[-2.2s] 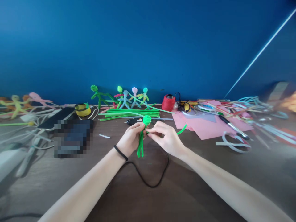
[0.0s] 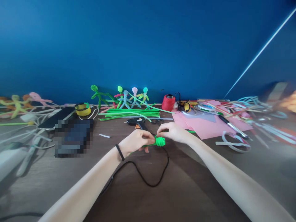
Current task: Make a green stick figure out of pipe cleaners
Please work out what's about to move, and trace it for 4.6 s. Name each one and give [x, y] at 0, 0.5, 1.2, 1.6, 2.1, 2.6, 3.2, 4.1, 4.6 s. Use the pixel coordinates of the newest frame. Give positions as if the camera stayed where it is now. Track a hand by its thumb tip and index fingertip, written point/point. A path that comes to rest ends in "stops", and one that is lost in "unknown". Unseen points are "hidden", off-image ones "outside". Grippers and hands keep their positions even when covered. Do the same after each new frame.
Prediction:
green pipe cleaner figure: [153, 143] [153, 137] [145, 135] [143, 132] [142, 129] [146, 129] [152, 141] [146, 144] [144, 135]
left hand: [157, 141]/[155, 144] [155, 141]/[152, 136] [148, 133]/[151, 135] [146, 129]/[146, 130] [145, 124]/[144, 126] [147, 127]/[149, 126] [157, 139]/[155, 139] [154, 140]/[153, 143] [150, 129]/[149, 131]
right hand: [157, 135]/[157, 137] [156, 131]/[157, 134] [153, 133]/[152, 137] [151, 138]/[152, 141] [150, 139]/[153, 143] [154, 136]/[152, 140] [156, 137]/[155, 139] [152, 135]/[151, 139] [151, 135]/[148, 137]

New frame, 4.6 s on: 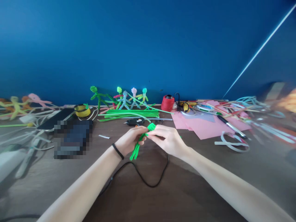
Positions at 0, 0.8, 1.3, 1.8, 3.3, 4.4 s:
green pipe cleaner figure: [144, 136] [146, 132] [149, 140] [151, 146] [145, 136] [149, 142]
left hand: [149, 129]/[148, 132] [149, 128]/[148, 130] [153, 137]/[152, 139] [156, 146]/[154, 146] [149, 130]/[148, 131] [154, 140]/[152, 138]
right hand: [151, 136]/[147, 138] [151, 136]/[149, 138] [159, 134]/[152, 136] [154, 138]/[151, 140] [151, 138]/[151, 141] [156, 133]/[154, 135]

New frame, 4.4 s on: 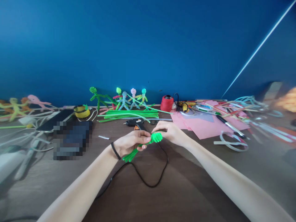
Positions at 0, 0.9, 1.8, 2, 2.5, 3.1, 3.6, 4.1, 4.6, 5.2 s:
green pipe cleaner figure: [148, 142] [148, 146] [142, 137] [141, 135] [147, 138] [151, 146] [152, 149] [145, 145] [145, 130] [148, 131]
left hand: [153, 140]/[151, 138] [155, 145]/[156, 147] [146, 132]/[144, 133] [145, 130]/[145, 132] [150, 134]/[150, 137] [155, 145]/[151, 141] [154, 149]/[152, 144] [152, 141]/[151, 136] [146, 131]/[146, 127] [149, 129]/[145, 129]
right hand: [155, 134]/[153, 135] [153, 133]/[152, 137] [151, 139]/[151, 142] [150, 142]/[149, 143] [152, 139]/[151, 140] [158, 140]/[155, 142] [155, 137]/[154, 140] [151, 137]/[151, 141] [154, 133]/[152, 135] [155, 134]/[154, 136]

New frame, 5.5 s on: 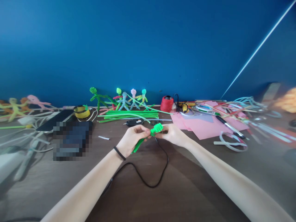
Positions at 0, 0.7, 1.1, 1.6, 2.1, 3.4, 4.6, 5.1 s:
green pipe cleaner figure: [150, 133] [155, 148] [152, 143] [146, 134] [147, 130] [146, 140] [152, 137] [153, 134]
left hand: [153, 133]/[149, 134] [156, 149]/[153, 147] [152, 145]/[151, 142] [148, 135]/[145, 134] [148, 131]/[142, 131] [149, 140]/[147, 138] [152, 139]/[147, 135] [150, 135]/[146, 132]
right hand: [155, 136]/[153, 136] [154, 139]/[155, 141] [153, 137]/[155, 139] [152, 136]/[151, 138] [154, 135]/[152, 137] [152, 136]/[152, 138] [156, 141]/[157, 142] [156, 143]/[154, 146]

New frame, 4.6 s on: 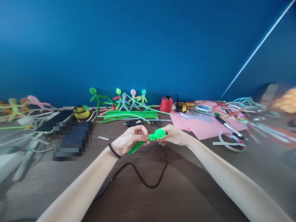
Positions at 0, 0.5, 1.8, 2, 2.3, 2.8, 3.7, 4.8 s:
green pipe cleaner figure: [151, 138] [152, 135] [153, 130] [154, 133] [154, 141] [151, 141] [145, 130] [152, 149]
left hand: [151, 139]/[146, 135] [149, 135]/[145, 133] [149, 131]/[144, 129] [152, 134]/[146, 132] [151, 142]/[148, 138] [148, 144]/[146, 139] [144, 131]/[139, 130] [150, 150]/[148, 144]
right hand: [156, 141]/[156, 143] [155, 143]/[153, 146] [154, 138]/[150, 142] [155, 139]/[154, 143] [157, 139]/[156, 141] [153, 135]/[154, 137] [150, 137]/[147, 137] [155, 142]/[155, 142]

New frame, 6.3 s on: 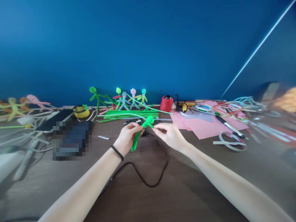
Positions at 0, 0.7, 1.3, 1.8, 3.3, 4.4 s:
green pipe cleaner figure: [144, 126] [149, 128] [154, 138] [154, 139] [153, 146] [145, 128]
left hand: [145, 127]/[138, 128] [150, 130]/[144, 129] [153, 140]/[147, 136] [152, 143]/[152, 137] [150, 147]/[151, 145] [146, 129]/[142, 128]
right hand: [155, 130]/[152, 132] [160, 129]/[158, 135] [158, 130]/[159, 131] [157, 131]/[159, 131] [152, 139]/[152, 142] [153, 132]/[154, 133]

